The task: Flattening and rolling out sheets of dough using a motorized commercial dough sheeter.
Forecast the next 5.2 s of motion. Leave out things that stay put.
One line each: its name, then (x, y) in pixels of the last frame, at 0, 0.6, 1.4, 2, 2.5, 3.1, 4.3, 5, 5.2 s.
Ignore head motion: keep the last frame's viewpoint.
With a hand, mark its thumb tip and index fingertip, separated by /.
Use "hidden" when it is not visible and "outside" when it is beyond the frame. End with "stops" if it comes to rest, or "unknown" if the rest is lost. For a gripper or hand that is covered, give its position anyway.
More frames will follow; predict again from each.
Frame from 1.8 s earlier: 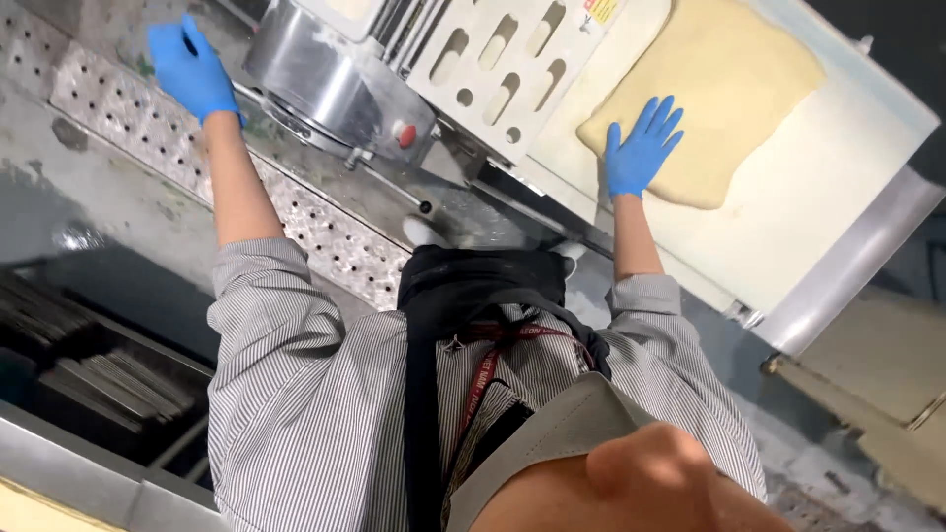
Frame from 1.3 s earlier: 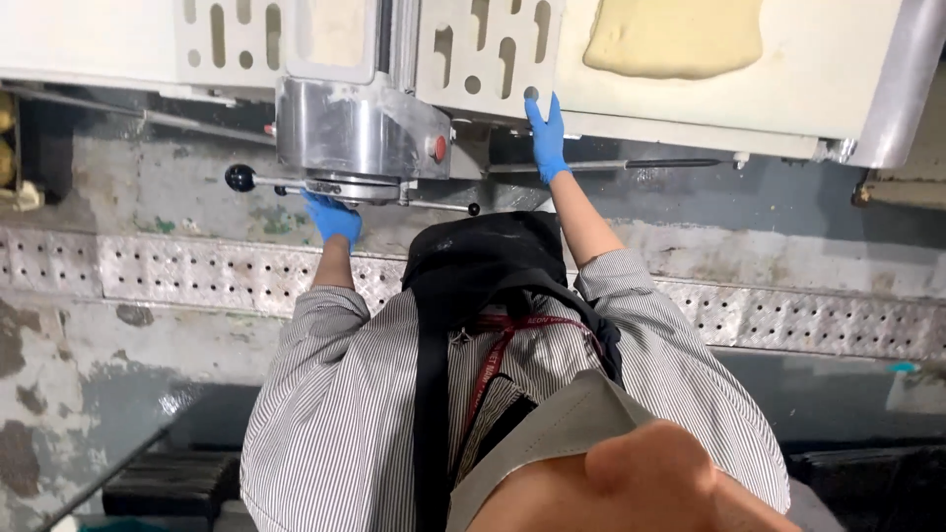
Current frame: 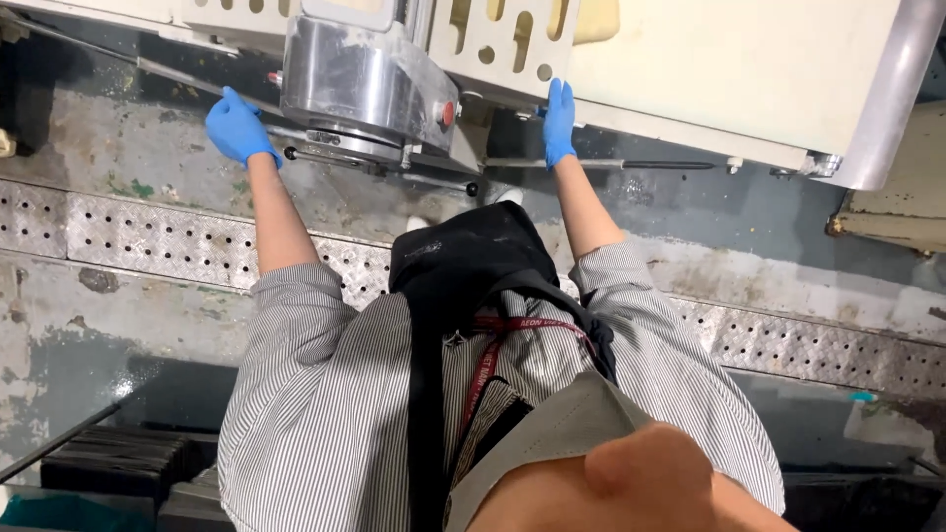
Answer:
thickness lever with large black ball knob: (236, 126) (266, 128) (263, 109) (256, 114) (258, 114) (297, 118) (297, 106) (347, 127) (348, 127)
metal control bar with two small black knobs: (380, 171) (380, 171) (387, 162) (385, 165) (386, 166) (398, 165) (391, 163) (383, 165) (383, 166)
left hand: (225, 83)/(252, 105) (256, 83)/(280, 108) (231, 74)/(246, 96) (222, 74)/(245, 105) (225, 75)/(247, 104) (281, 80)/(297, 117) (266, 61)/(294, 97) (400, 124)/(410, 107) (393, 115)/(417, 107)
right hand: (555, 82)/(559, 76) (570, 87)/(583, 76) (457, 208)/(471, 164) (458, 206)/(472, 160) (458, 206)/(472, 159) (470, 191)/(482, 186) (474, 181)/(476, 173) (462, 204)/(471, 162) (462, 203)/(470, 161)

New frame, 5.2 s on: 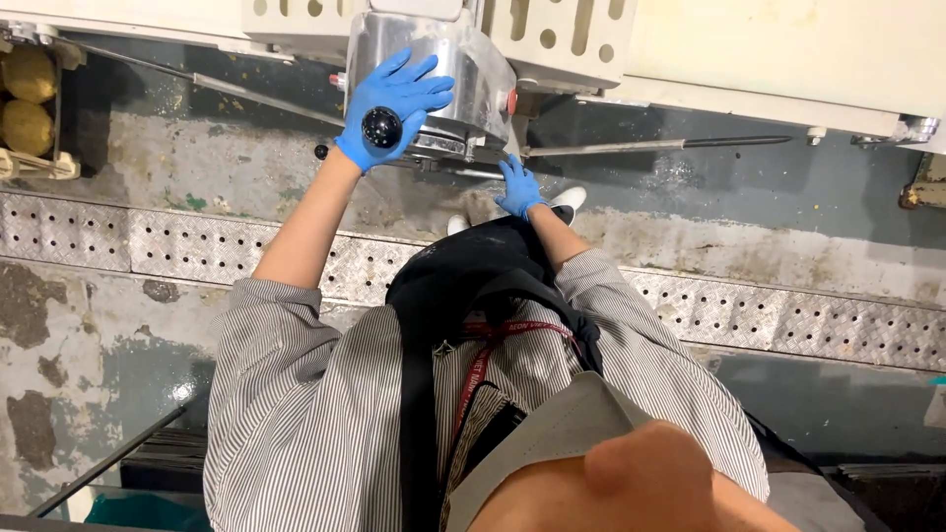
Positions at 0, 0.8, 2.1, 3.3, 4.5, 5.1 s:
thickness lever with large black ball knob: (381, 127) (384, 121) (412, 128) (431, 122) (444, 128) (444, 128)
metal control bar with two small black knobs: (415, 166) (416, 162) (434, 165) (418, 155) stops
left hand: (425, 112)/(448, 103) (428, 114)/(450, 104) (449, 126)/(470, 113) (461, 115)/(473, 114) (475, 130)/(477, 129) (470, 126)/(474, 129)
right hand: (493, 200)/(501, 158) (493, 199)/(500, 158) (506, 181)/(506, 167) (500, 200)/(506, 152) stops

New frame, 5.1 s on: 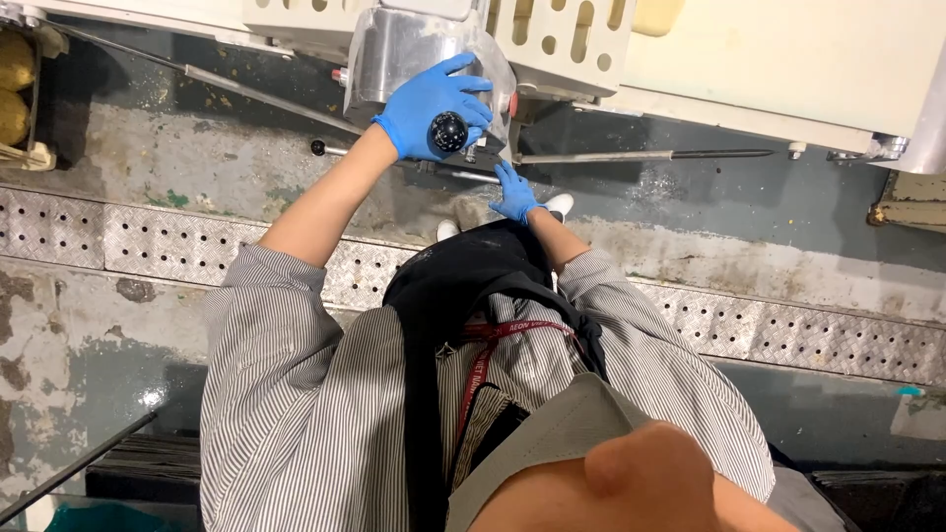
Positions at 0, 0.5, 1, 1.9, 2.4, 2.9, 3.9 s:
thickness lever with large black ball knob: (448, 133) (459, 135) (467, 139) (466, 136) (465, 133) (463, 130) (479, 139)
right hand: (488, 205)/(496, 162) (488, 195)/(497, 171) (496, 191)/(508, 186) (496, 187)/(506, 187) (498, 182)/(503, 179) (497, 179)/(502, 176) (491, 207)/(500, 162)

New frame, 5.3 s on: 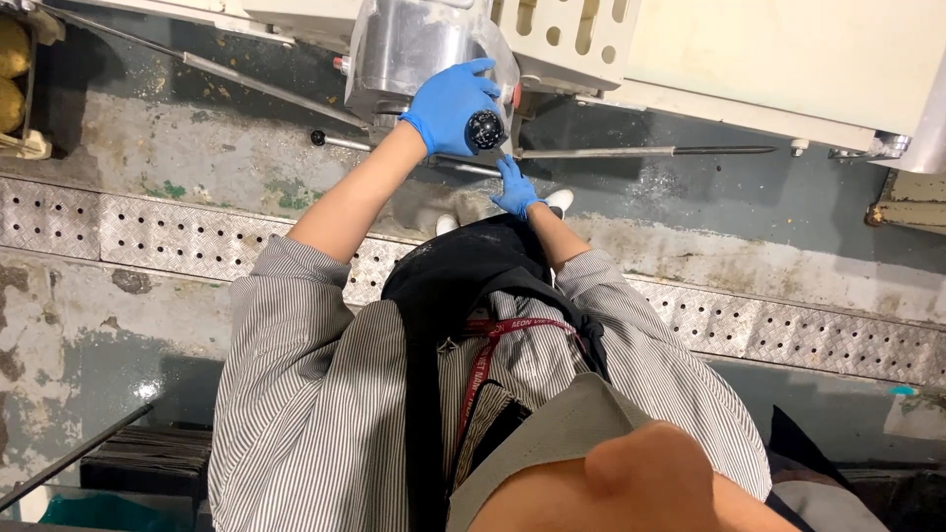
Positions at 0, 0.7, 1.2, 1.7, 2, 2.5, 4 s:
right hand: (490, 199)/(499, 156) (490, 197)/(499, 157) (494, 196)/(501, 161) (497, 177)/(512, 181) (497, 177)/(509, 180) (506, 176)/(508, 170) (504, 172)/(508, 170)

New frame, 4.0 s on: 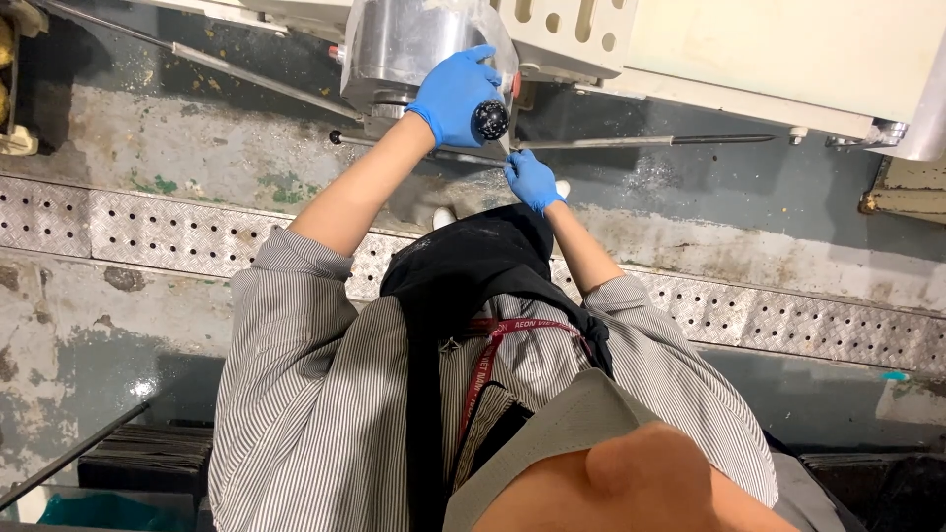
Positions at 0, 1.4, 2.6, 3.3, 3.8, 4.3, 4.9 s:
pale yellow dough sheet: (772, 21) (772, 21) (772, 21) (772, 21) (468, 14) outside outside
thickness lever with large black ball knob: (489, 120) (482, 139) (185, 209) stops
metal control bar with two small black knobs: (426, 152) (408, 157) (330, 200) (330, 200) (330, 200) (330, 200) (306, 194)
left hand: (487, 121)/(484, 118) (498, 174)/(509, 119) outside (521, 73)/(485, 34) (543, 92)/(549, 66) (479, 67)/(489, 57) (340, 190)/(356, 189)
right hand: (504, 164)/(507, 162) (518, 178)/(517, 161) (609, 100)/(616, 68) (656, 12)/outside outside unknown

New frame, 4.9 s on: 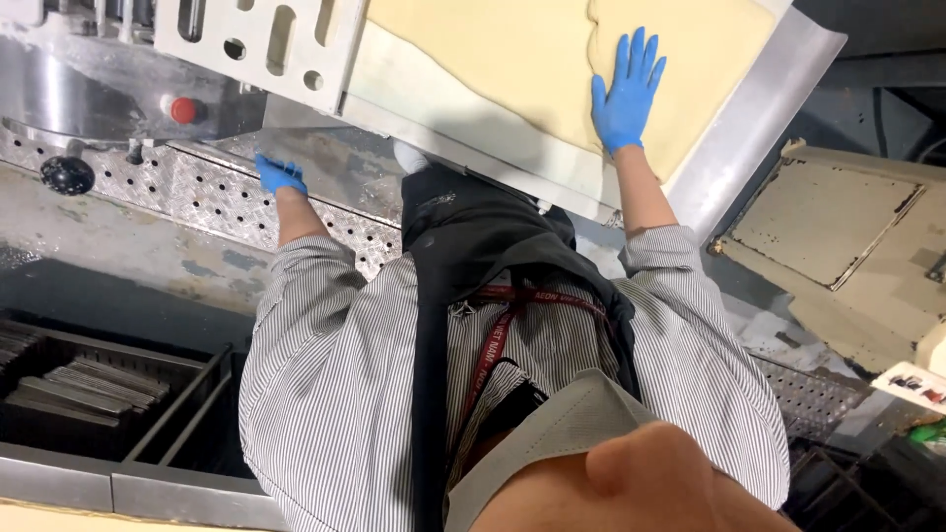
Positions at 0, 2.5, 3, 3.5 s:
pale yellow dough sheet: (569, 71) (623, 163) (644, 135) (482, 30)
metal control bar with two small black knobs: (200, 148) hidden hidden (101, 76)
right hand: (592, 77)/(623, 34) (618, 208)/(639, 192) (643, 160)/(661, 130) (472, 127)/(466, 104)

